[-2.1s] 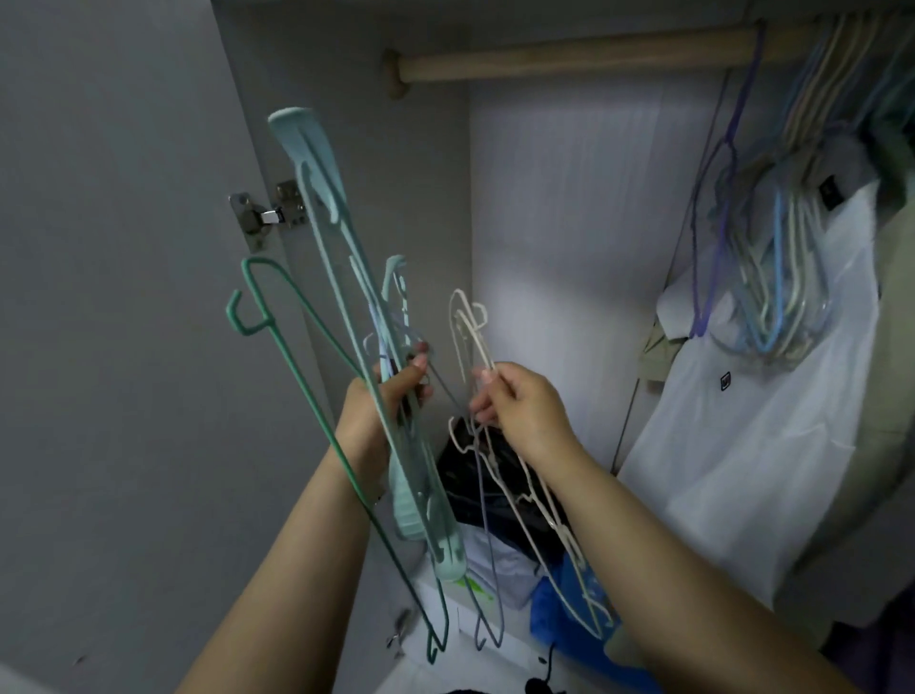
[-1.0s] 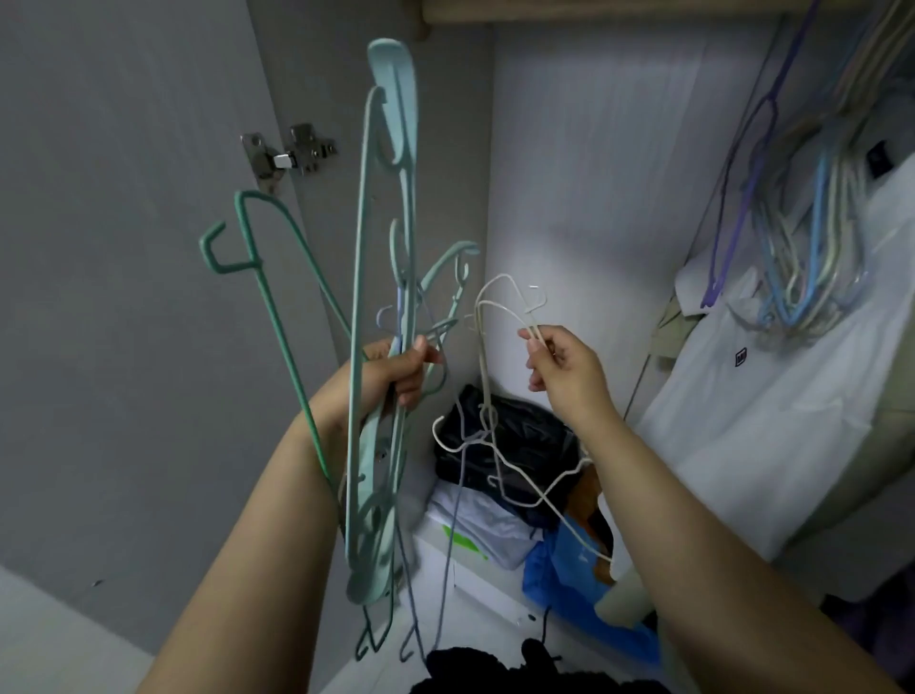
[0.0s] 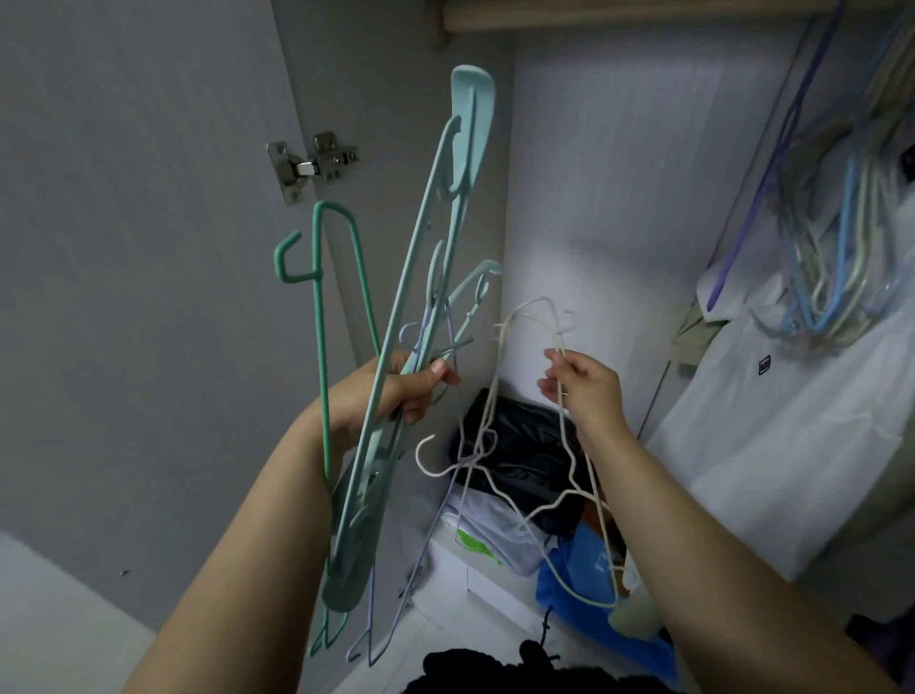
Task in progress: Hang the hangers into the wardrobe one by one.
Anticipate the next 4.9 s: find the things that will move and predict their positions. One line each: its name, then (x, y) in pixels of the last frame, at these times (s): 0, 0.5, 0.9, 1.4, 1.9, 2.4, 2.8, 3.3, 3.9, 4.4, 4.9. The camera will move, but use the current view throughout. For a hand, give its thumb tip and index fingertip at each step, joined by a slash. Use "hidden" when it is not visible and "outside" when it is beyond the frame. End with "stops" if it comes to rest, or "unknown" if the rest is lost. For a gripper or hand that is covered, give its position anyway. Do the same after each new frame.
cream wire hanger: (550, 451) (574, 464) (492, 444) (533, 475) (564, 468) (571, 458) (584, 475) (536, 437) (518, 413) (525, 411) (507, 465)
cream wire hanger: (529, 465) (556, 479) (478, 472) (495, 476) (529, 467) (476, 446) (448, 451) (504, 473) (505, 447) (518, 460) (419, 537)
lavender wire hanger: (429, 501) (437, 479) (443, 551) (469, 452) (471, 491) (473, 532) (444, 536) (486, 466) (469, 404) (501, 442) (399, 523)
large mint plastic hanger: (412, 336) (414, 329) (511, 323) (461, 312) (417, 334) (474, 316) (442, 330) (497, 349) (456, 294) (412, 258) (414, 311)
small mint plastic hanger: (400, 401) (397, 393) (452, 387) (437, 375) (448, 391) (436, 384) (419, 383) (465, 400) (436, 334) (429, 350) (366, 388)
green wire hanger: (336, 408) (356, 422) (431, 409) (401, 416) (405, 436) (401, 417) (389, 420) (421, 426) (403, 391) (377, 369) (322, 430)
left hand: (445, 362)/(455, 382) (435, 353)/(439, 362) (499, 354)/(494, 343) (468, 351)/(467, 349) (450, 329)/(496, 347) (469, 351)/(471, 345) (448, 354)/(452, 357) (517, 365)/(500, 371) (480, 335)/(457, 333) (467, 305)/(452, 312) (413, 350)/(403, 353)
right hand: (553, 357)/(545, 354) (558, 376)/(557, 372) (486, 363)/(480, 365) (479, 341)/(457, 332) (491, 341)/(475, 336) (569, 331)/(546, 331) (593, 412)/(582, 386) (514, 340)/(499, 335) (534, 500)/(562, 423) (546, 531)/(582, 453) (585, 565)/(585, 531)

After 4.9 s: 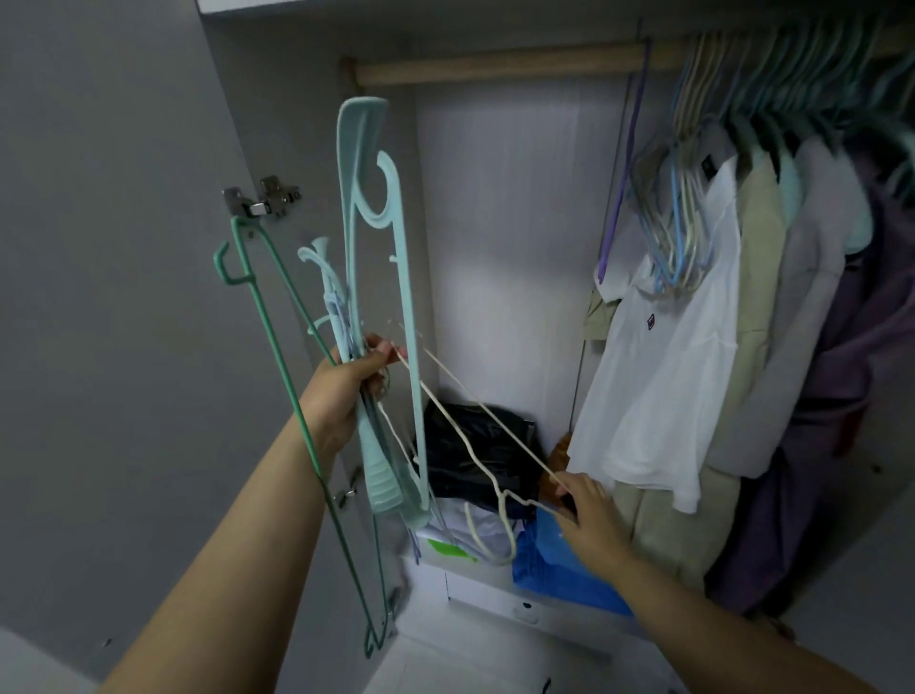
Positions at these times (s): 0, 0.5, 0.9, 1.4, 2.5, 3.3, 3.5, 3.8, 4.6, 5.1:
cream wire hanger: (479, 436) (514, 322) (529, 150) (625, 184) (662, 191) (662, 191) (662, 191) (662, 191) hidden hidden
cream wire hanger: (436, 479) (444, 444) (448, 393) (470, 373) (525, 352) (609, 161) (658, 187) (651, 202) (651, 202) hidden
lavender wire hanger: (405, 494) (435, 450) (419, 392) (437, 370) hidden (491, 415) (499, 414) (494, 401) (487, 381) (473, 345)
large mint plastic hanger: (386, 315) (306, 307) (346, 268) (323, 277) (374, 312) (369, 299) (345, 319) (307, 323) (344, 372) (403, 362)
small mint plastic hanger: (355, 386) (341, 388) (359, 340) (358, 326) (381, 383) (401, 376) (395, 395) (389, 392) (402, 409) (397, 407)
green wire hanger: (322, 429) (298, 427) (321, 384) (313, 372) (332, 424) (345, 404) (342, 422) (350, 445) (400, 483) (384, 483)
left hand: (389, 348)/(383, 350) (360, 336)/(370, 335) (380, 291)/(390, 300) (377, 296)/(385, 300) (391, 323)/(397, 352) (405, 288)/(414, 316) (402, 306)/(414, 327) (390, 312)/(399, 326) (418, 365)/(427, 348) (381, 342)/(408, 351)
right hand: (555, 508)/(550, 482) (495, 400)/(498, 410) (541, 135)/(509, 215) (605, 185)/(591, 222) (580, 395)/(570, 404) (631, 204)/(637, 185) (641, 241)/(678, 218) (545, 397)/(533, 421) (621, 425)/(608, 446) (617, 377)/(601, 401)

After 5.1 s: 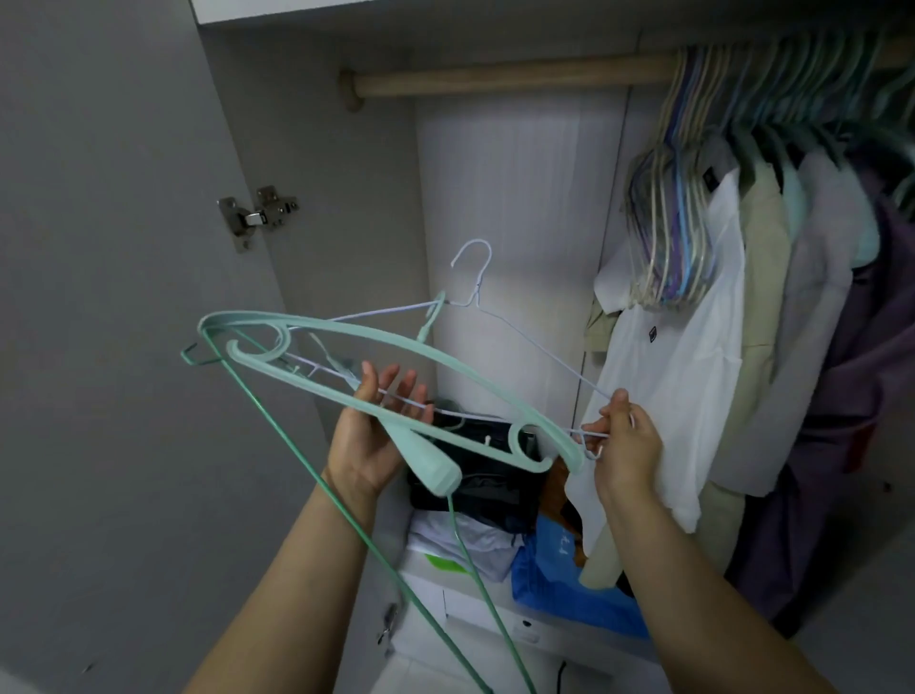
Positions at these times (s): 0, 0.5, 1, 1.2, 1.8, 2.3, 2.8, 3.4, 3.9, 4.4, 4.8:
lavender wire hanger: (472, 358) (503, 346) (513, 359) (519, 364) (483, 383) (488, 359) (494, 329) (460, 357) (420, 392) (466, 345) (458, 335)
large mint plastic hanger: (400, 375) (429, 377) (434, 371) (418, 379) (443, 400) (450, 385) (458, 356) (417, 404) (422, 413) (420, 492) (412, 493)
small mint plastic hanger: (393, 422) (405, 413) (407, 420) (391, 434) (380, 440) (394, 436) (370, 434) (329, 454) (335, 471) (346, 477) (337, 469)
green wire hanger: (379, 501) (371, 507) (373, 486) (364, 507) (338, 508) (334, 491) (321, 526) (258, 525) (255, 539) (259, 531) (241, 531)
left hand: (377, 355)/(405, 364) (401, 393)/(413, 371) (402, 369)/(410, 378) (382, 387)/(389, 404) (362, 376)/(381, 420) (379, 372)/(403, 390) (329, 385)/(363, 411) (333, 425)/(360, 433) (332, 434)/(346, 444) (360, 471)/(353, 500) (346, 465)/(339, 493)
right hand: (619, 391)/(603, 416) (666, 370)/(645, 395) (674, 382)/(655, 407) (674, 384)/(656, 409) (633, 429)/(620, 446) (648, 415)/(622, 429) (654, 374)/(637, 388) (621, 339)/(611, 363) (567, 405)/(568, 424) (625, 330)/(615, 348) (615, 329)/(610, 347)

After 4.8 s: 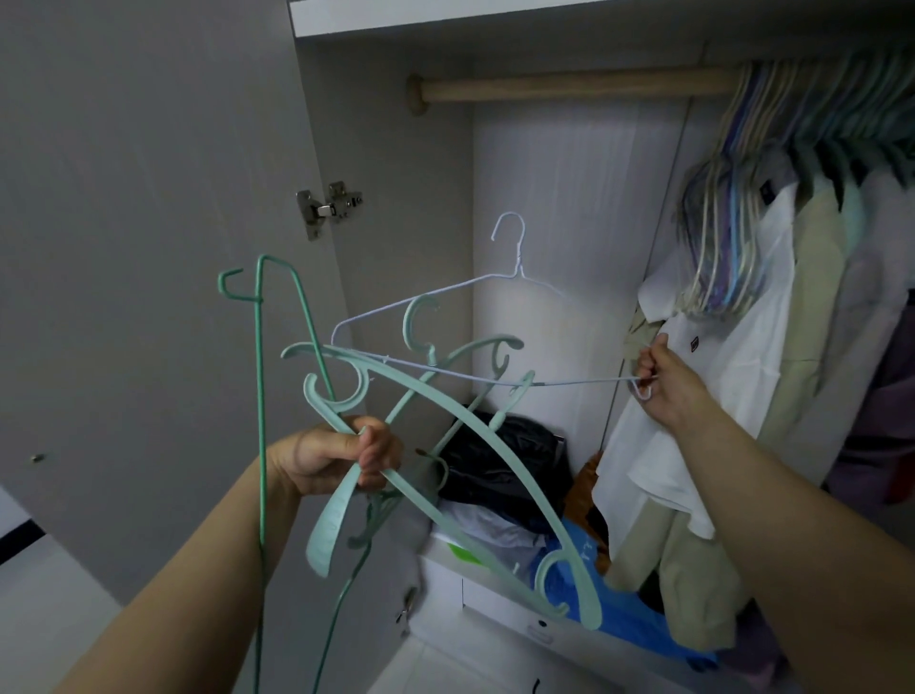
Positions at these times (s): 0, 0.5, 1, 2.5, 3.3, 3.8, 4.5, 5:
lavender wire hanger: (500, 329) (490, 325) (522, 280) (673, 190) (689, 215) stops
large mint plastic hanger: (450, 465) (466, 480) (417, 445) (474, 349) (487, 374) (506, 385) (498, 419) (533, 395)
small mint plastic hanger: (386, 436) (403, 438) (386, 445) (451, 372) (438, 391) (420, 406) (405, 417) (394, 409)
green wire hanger: (303, 479) (313, 474) (330, 488) (409, 407) (382, 439) (387, 454) (370, 463) (382, 466)
left hand: (394, 433)/(386, 457) (412, 442)/(399, 466) (408, 406)/(400, 435) (454, 320)/(462, 345) (436, 342)/(440, 369) (437, 368)/(453, 371) (424, 383)/(439, 388) (409, 366)/(422, 374)
right hand: (655, 336)/(648, 353) (631, 349)/(622, 363) (679, 321)/(663, 333) (700, 240)/(711, 235) (584, 385)/(587, 430) (602, 402)/(617, 442) (601, 438)/(624, 484) (625, 429)/(626, 454)

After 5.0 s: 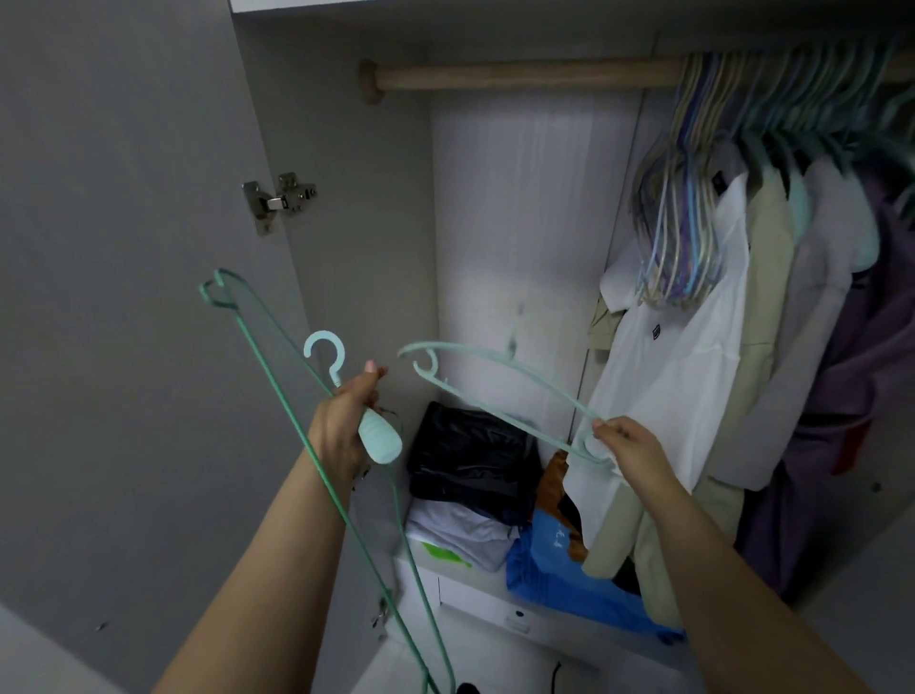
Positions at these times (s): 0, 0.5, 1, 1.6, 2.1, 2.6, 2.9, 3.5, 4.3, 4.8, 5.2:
large mint plastic hanger: (503, 389) (495, 393) (520, 333) (615, 120) (669, 150) (660, 175) stops
small mint plastic hanger: (360, 411) (407, 419) (431, 372) (445, 339) (475, 335) (472, 349) (464, 360) (462, 345) (558, 206) (605, 158) (647, 182)
green wire hanger: (350, 472) (383, 472) (401, 430) (407, 367) (427, 361) (442, 411) (425, 441) (375, 456) (390, 391) (401, 351) (421, 344)
left hand: (374, 365)/(388, 373) (425, 371)/(429, 384) (430, 320)/(448, 327) (444, 287)/(441, 284) (470, 288)/(493, 308) (461, 314)/(476, 326) (435, 353)/(447, 343) (382, 343)/(412, 356) (388, 277)/(430, 304) (411, 254)/(448, 284) (401, 238)/(446, 262)
right hand: (594, 419)/(596, 443) (557, 439)/(570, 443) (567, 425)/(564, 415) (620, 159)/(611, 170) (651, 200)/(640, 206) (467, 390)/(470, 392) (503, 416)/(491, 392) (538, 433)/(513, 402) (573, 240)/(566, 231) (618, 185)/(611, 177) (577, 259)/(603, 295)

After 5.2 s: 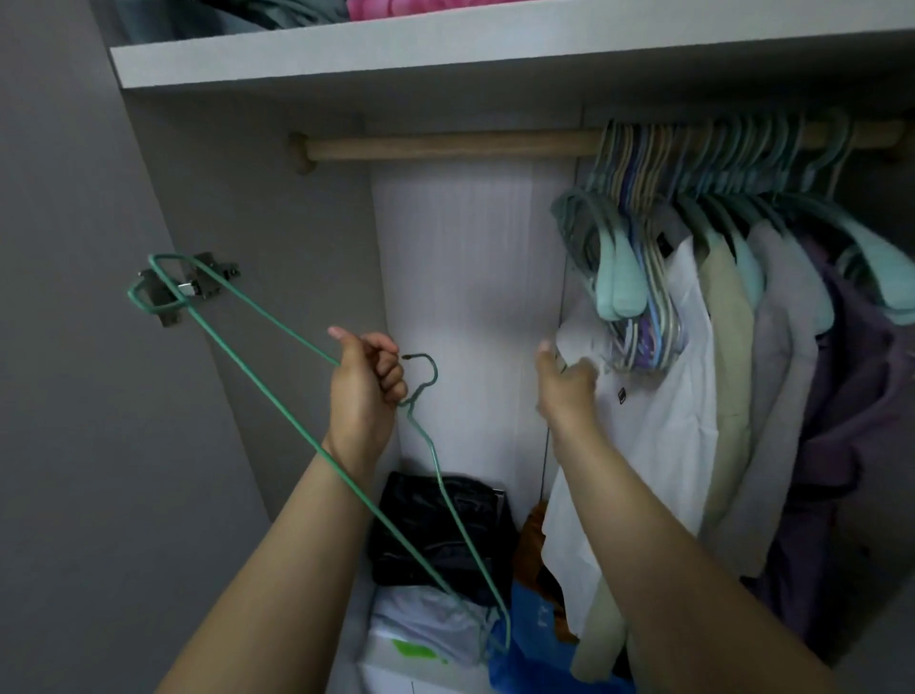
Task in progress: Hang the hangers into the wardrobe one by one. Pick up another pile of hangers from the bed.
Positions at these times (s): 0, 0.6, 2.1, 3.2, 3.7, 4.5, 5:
green wire hanger: (365, 444) (393, 361) (572, 276) hidden hidden hidden hidden
left hand: (334, 323)/(388, 347) (418, 428)/(425, 431) (365, 553)/(381, 555) unknown
right hand: (532, 331)/(563, 361) (542, 408)/(517, 384) (508, 458)/(496, 431) unknown

